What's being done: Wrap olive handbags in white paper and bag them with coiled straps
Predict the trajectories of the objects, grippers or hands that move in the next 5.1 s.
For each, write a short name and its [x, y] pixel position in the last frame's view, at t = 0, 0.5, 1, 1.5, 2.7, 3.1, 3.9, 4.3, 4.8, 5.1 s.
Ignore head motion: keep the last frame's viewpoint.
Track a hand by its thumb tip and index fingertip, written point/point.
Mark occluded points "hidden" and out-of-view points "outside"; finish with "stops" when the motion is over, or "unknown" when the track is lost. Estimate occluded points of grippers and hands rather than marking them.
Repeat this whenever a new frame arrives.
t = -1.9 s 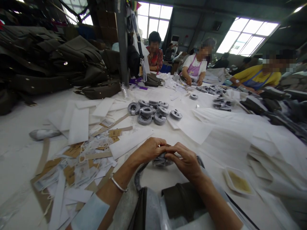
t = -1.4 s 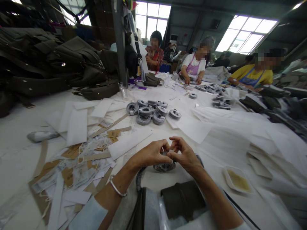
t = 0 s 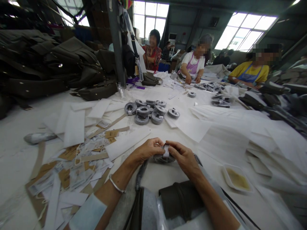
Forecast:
coiled wrapped strap: [164, 156] [169, 157] [163, 158] [162, 157] hidden [169, 152] [169, 151] [173, 152] [180, 153] [177, 152]
left hand: [167, 153]/[163, 148] [168, 160]/[165, 151] [168, 155]/[165, 149] [163, 154]/[163, 149] unknown
right hand: [169, 147]/[166, 145] [168, 151]/[170, 154] [171, 152]/[164, 152] [168, 157]/[162, 150] outside outside outside outside [185, 166]/[184, 173] [177, 156]/[176, 163]

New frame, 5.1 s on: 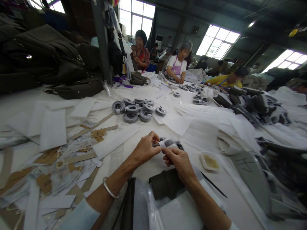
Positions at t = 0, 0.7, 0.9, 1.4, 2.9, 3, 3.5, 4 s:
coiled wrapped strap: [164, 145] [162, 146] [158, 148] [153, 150] [157, 149] stops
brown hang tag with string: hidden hidden hidden hidden [119, 120] [129, 124] [144, 130] [149, 134]
left hand: [162, 148]/[159, 142] [162, 143]/[159, 142] [159, 141]/[157, 142] [151, 138]/[154, 141] [116, 118]/[113, 123] [127, 121]/[123, 126] [142, 127]/[139, 133] [148, 131]/[143, 136]
right hand: [164, 148]/[163, 154] [161, 148]/[168, 151] [166, 149]/[170, 143] [156, 148]/[151, 140] [130, 160]/[130, 154] [132, 157]/[135, 144] [140, 148]/[140, 142] [147, 142]/[148, 142]

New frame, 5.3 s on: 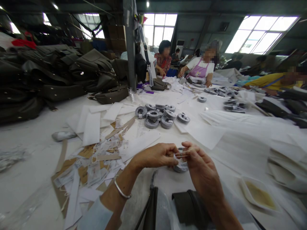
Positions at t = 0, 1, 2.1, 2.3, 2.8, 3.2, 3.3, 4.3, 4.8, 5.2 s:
brown hang tag with string: [178, 155] [193, 176] hidden hidden hidden hidden hidden [156, 174] [154, 182] [154, 180]
left hand: [183, 165]/[182, 161] [165, 155]/[165, 156] [162, 177]/[161, 171] [158, 173]/[160, 173] [152, 167]/[153, 171] [153, 170]/[148, 171] [154, 169]/[147, 170] [154, 163]/[151, 165] [157, 169]/[156, 170] [156, 167]/[155, 168]
right hand: [191, 151]/[187, 155] [206, 153]/[202, 155] [160, 175]/[157, 177] [160, 174]/[155, 177] [162, 175]/[157, 175] [170, 181]/[160, 177] [169, 180]/[162, 175] [154, 173]/[155, 175] [152, 176]/[154, 181] [153, 175]/[156, 175]

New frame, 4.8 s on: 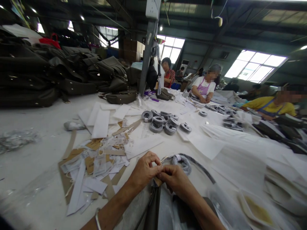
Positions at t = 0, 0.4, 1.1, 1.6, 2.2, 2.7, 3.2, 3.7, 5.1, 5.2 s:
brown hang tag with string: [158, 180] [161, 177] [163, 174] [160, 169] [152, 159] [149, 170] [151, 171] [145, 164] hidden hidden
left hand: [162, 167]/[160, 168] [160, 166]/[159, 167] [160, 166]/[158, 162] [162, 167]/[156, 170] [153, 154]/[151, 156] [157, 158]/[152, 162] [157, 160]/[152, 163] [152, 148]/[150, 151] [158, 176]/[155, 179] [157, 178]/[153, 180]
right hand: [156, 173]/[157, 180] [159, 171]/[159, 174] [159, 163]/[160, 165] [159, 162]/[159, 165] [155, 177]/[153, 172] [157, 174]/[153, 172] [160, 171]/[157, 175] [155, 179]/[148, 178] [158, 179]/[155, 182] [158, 180]/[154, 182]

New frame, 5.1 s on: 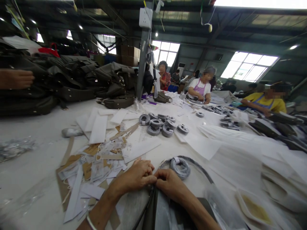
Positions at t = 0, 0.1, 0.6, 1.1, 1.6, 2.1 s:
olive handbag wrapped in white paper: [180, 213] [180, 213] [180, 213] [180, 213] outside outside
left hand: [155, 180]/[152, 183] [154, 182]/[150, 183] [153, 175]/[150, 180] [148, 175]/[150, 177] [156, 174]/[152, 174] outside/[192, 229]
right hand: [155, 182]/[152, 186] [156, 183]/[152, 186] [156, 182]/[151, 184] [166, 171]/[161, 162] outside/[177, 211] outside/[211, 216]

